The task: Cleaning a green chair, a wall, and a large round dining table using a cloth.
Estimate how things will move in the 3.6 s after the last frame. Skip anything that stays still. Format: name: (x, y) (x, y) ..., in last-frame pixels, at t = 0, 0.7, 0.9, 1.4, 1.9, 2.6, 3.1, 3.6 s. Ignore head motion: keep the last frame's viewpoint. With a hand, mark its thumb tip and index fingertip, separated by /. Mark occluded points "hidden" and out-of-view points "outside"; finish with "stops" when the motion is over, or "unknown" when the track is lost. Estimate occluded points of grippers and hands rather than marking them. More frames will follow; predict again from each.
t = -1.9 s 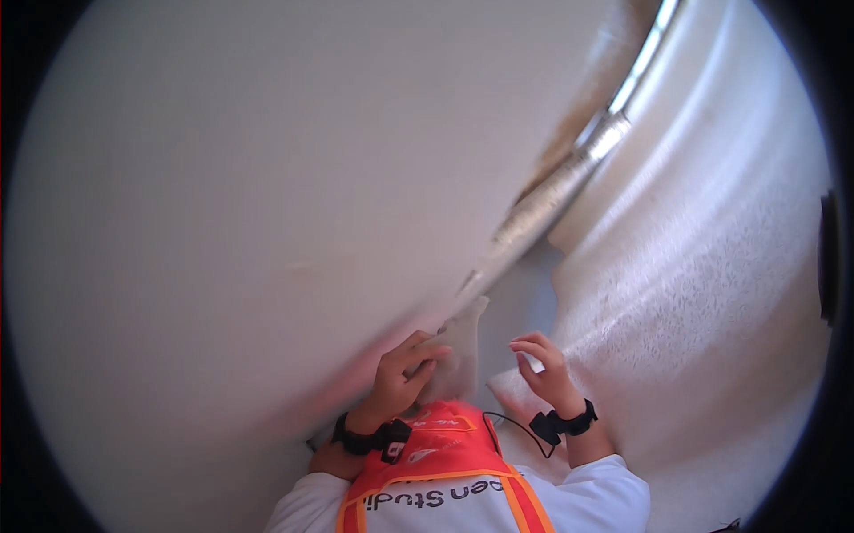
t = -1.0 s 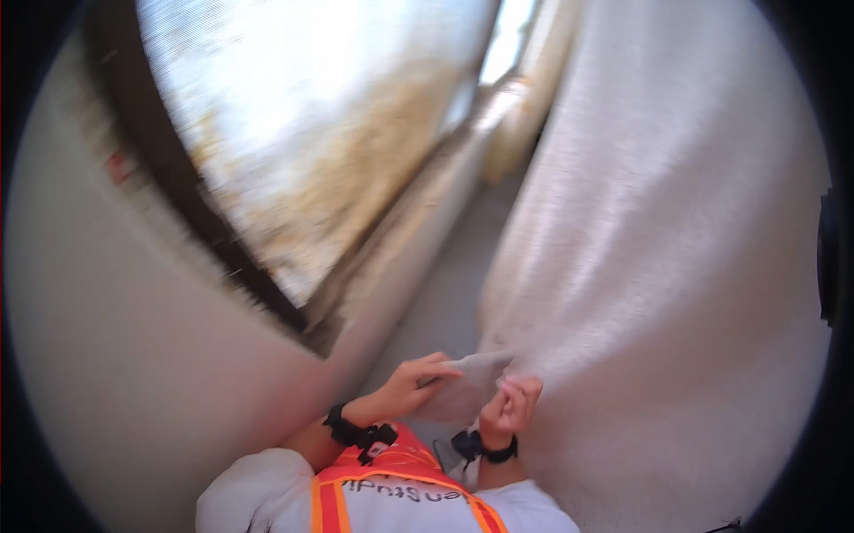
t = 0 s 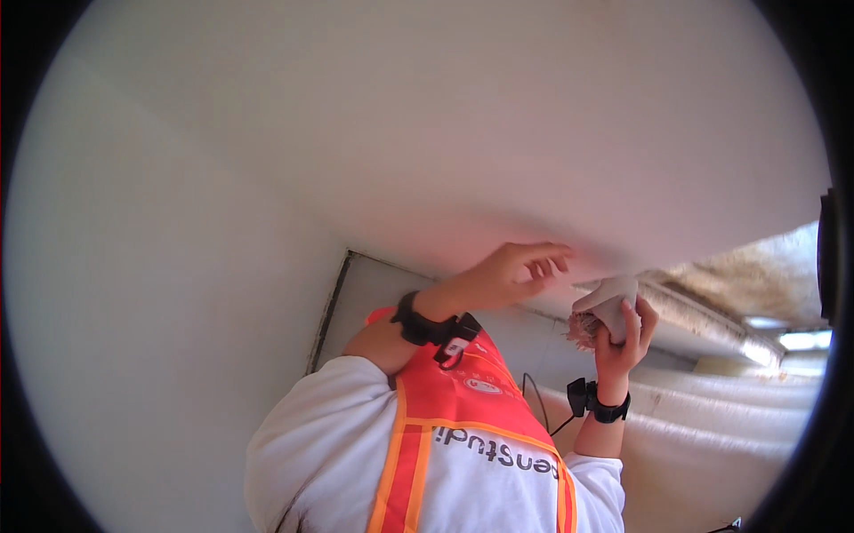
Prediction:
grey cleaning cloth: (603, 310) (596, 403) (585, 404) (555, 426) (619, 218) (653, 152) (640, 172) (583, 202)
left hand: (552, 285)/(573, 257) (546, 282)/(564, 281) (569, 296)/(583, 298) (495, 269)/(500, 273) (557, 235)/(574, 198) (554, 245)/(573, 185) (560, 246)/(579, 192) (523, 252)/(535, 258)
right hand: (608, 324)/(621, 301) (594, 414)/(621, 403) (581, 416)/(607, 406) (554, 434)/(577, 429) (599, 237)/(611, 223) (634, 175)/(650, 150) (618, 188)/(618, 161) (563, 205)/(561, 188)

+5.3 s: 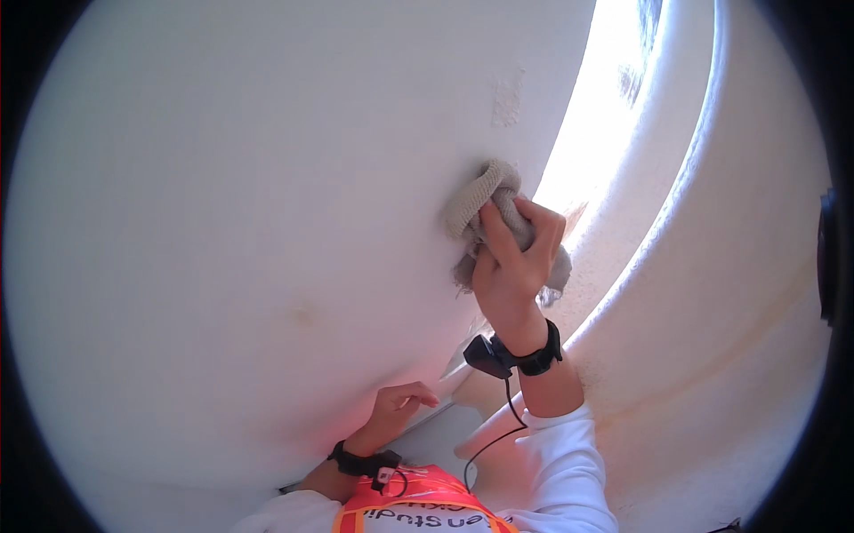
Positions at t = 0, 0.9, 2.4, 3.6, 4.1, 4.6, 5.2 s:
grey cleaning cloth: (500, 224) (543, 174) (475, 284) (437, 278) (384, 328) (337, 336) (338, 345)
left hand: (427, 400)/(440, 403) (438, 401)/(448, 404) (411, 389)/(424, 388) (427, 305)/(442, 270) (370, 357)/(374, 339) (342, 361)/(340, 343) (319, 366)/(321, 361)
right hand: (521, 225)/(501, 186) (521, 203)/(521, 143) (442, 307)/(456, 277) (401, 300)/(413, 265) (384, 350)/(371, 343) (349, 343)/(343, 344) (341, 339)/(329, 348)

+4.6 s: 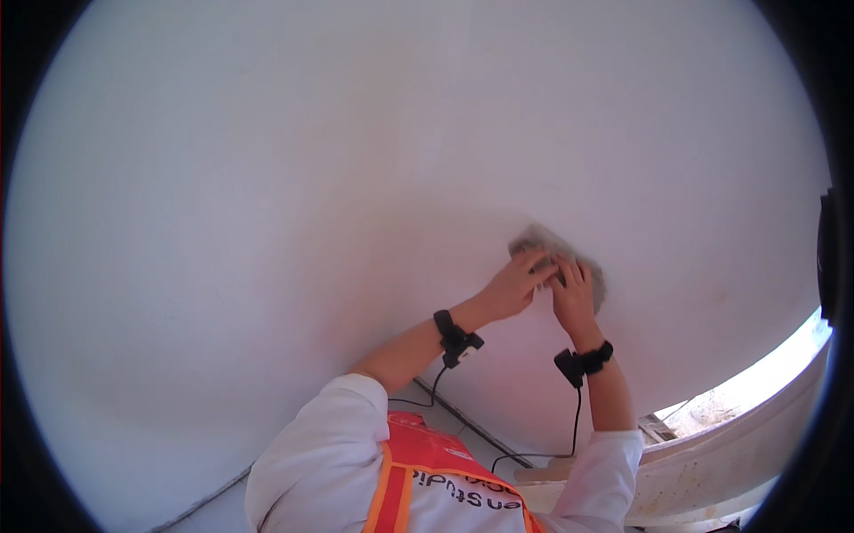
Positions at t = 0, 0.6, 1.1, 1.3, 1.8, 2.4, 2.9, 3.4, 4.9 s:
grey cleaning cloth: (560, 260) (568, 248) (579, 247) (562, 259) (564, 228) (547, 261) (550, 258) (543, 263) (557, 262)
left hand: (529, 284)/(555, 266) (514, 249)/(530, 237) (525, 246)/(537, 231) (518, 253)/(524, 239) (509, 238)/(519, 219) (502, 258)/(515, 247) (505, 256)/(517, 244) (499, 258)/(510, 248) (518, 253)/(534, 248)
right hand: (556, 283)/(551, 275) (573, 253)/(553, 240) (573, 257)/(550, 247) (551, 270)/(529, 256) (553, 250)/(539, 238) (538, 275)/(523, 267) (542, 272)/(528, 263) (535, 280)/(523, 269) (550, 275)/(545, 265)

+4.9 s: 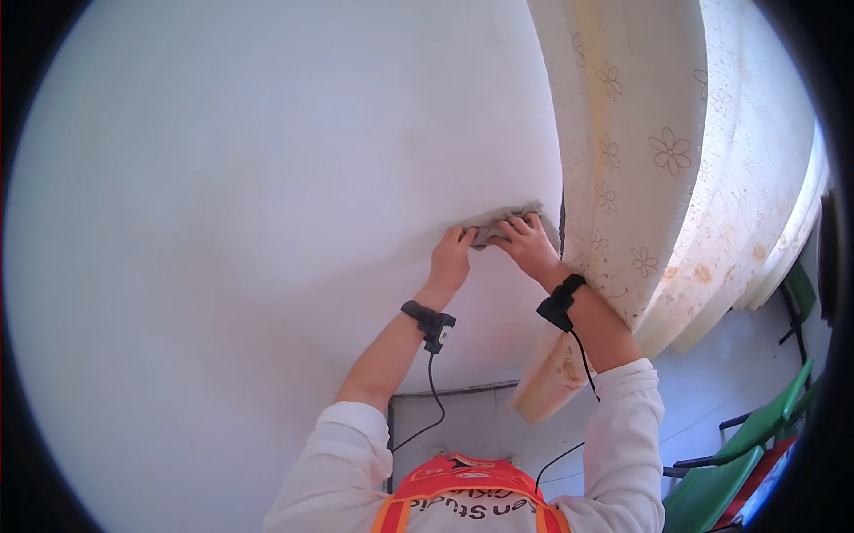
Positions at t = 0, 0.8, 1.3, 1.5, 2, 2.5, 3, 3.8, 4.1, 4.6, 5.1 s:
grey cleaning cloth: (504, 227) (464, 245) (530, 319) (531, 395) (618, 439) (676, 433) (715, 402) (751, 394) (765, 400) (774, 411) (764, 418)
left hand: (462, 244)/(473, 228) (415, 267)/(423, 249) (506, 310)/(518, 303) (516, 367)/(529, 357) (628, 419)/(637, 395) (684, 411)/(691, 399) (718, 387)/(718, 377) (747, 387)/(750, 383) (760, 387)/(761, 390) (776, 388)/(778, 393) (765, 401)/(767, 410)
right hand: (506, 243)/(495, 237) (462, 269)/(456, 264) (538, 330)/(527, 318) (538, 407)/(538, 383) (625, 448)/(629, 426) (678, 447)/(679, 433) (721, 411)/(716, 405) (758, 391)/(753, 391) (773, 401)/(770, 401) (771, 433)/(775, 426) (756, 430)/(758, 428)

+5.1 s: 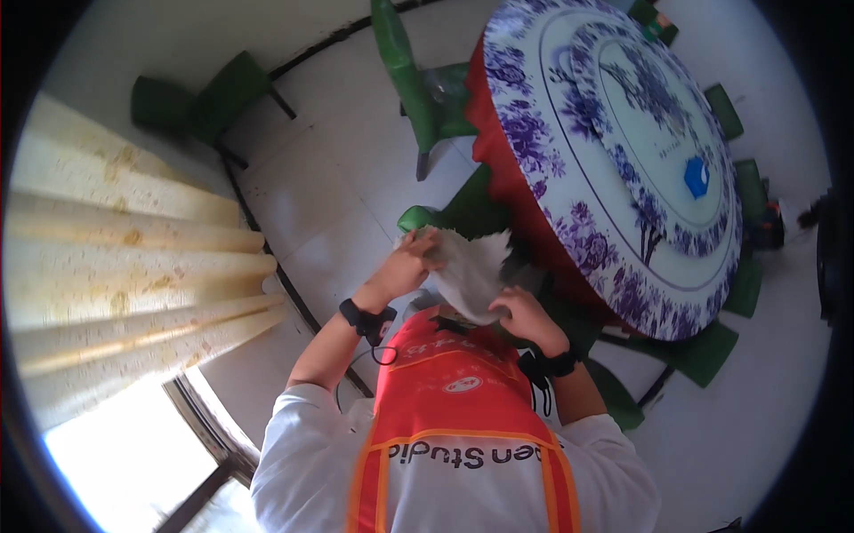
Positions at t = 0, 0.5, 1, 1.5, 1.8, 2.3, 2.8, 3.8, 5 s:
grey cleaning cloth: (467, 270) (446, 250) (498, 293) (579, 376) (576, 382) (572, 373) (574, 374) (583, 376) (491, 361)
left hand: (422, 269)/(445, 258) (416, 244)/(441, 233) (468, 290)/(492, 284) (560, 365)/(584, 364) (550, 393)/(572, 394) (552, 388)/(559, 386) (559, 392)/(571, 386) (573, 388)/(586, 382) (484, 354)/(497, 348)
right hand: (503, 312)/(494, 303) (429, 277)/(455, 245) (491, 313)/(504, 295) (574, 389)/(592, 374) (575, 410)/(591, 398) (568, 389)/(582, 373) (577, 394)/(587, 379) (588, 392)/(596, 380) (495, 366)/(500, 345)

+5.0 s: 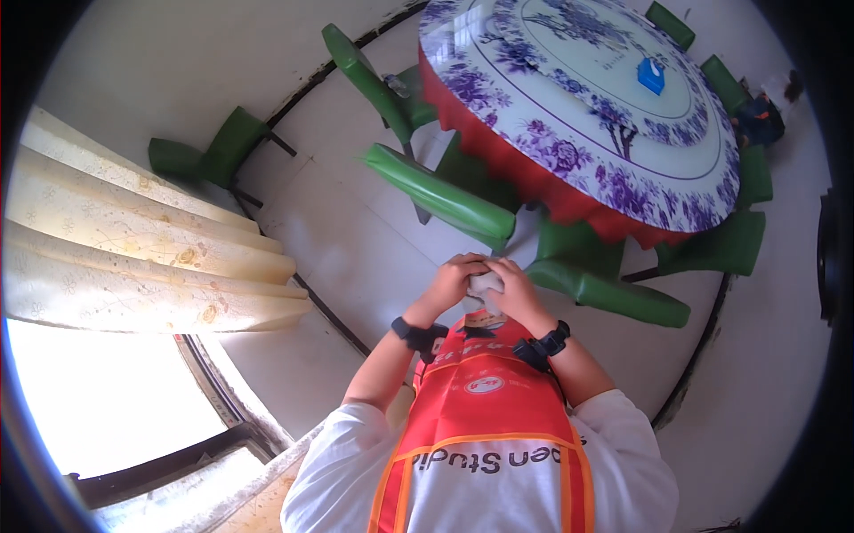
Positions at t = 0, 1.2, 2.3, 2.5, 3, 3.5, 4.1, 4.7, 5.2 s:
grey cleaning cloth: (484, 284) (326, 146) (356, 68) (357, 72) (351, 59) (349, 51) (352, 64) (361, 72) (362, 71)
left hand: (474, 278)/(487, 267) (314, 149)/(330, 137) (338, 77)/(355, 70) (339, 80)/(355, 72) (337, 63)/(349, 58) (337, 50)/(348, 47) (342, 68)/(357, 64) (348, 79)/(368, 70) (349, 78)/(365, 70)
right hand: (491, 289)/(487, 261) (330, 149)/(330, 135) (343, 84)/(354, 71) (339, 86)/(357, 71) (332, 72)/(350, 60) (333, 62)/(350, 51) (341, 77)/(355, 67) (355, 85)/(369, 72) (350, 85)/(366, 71)

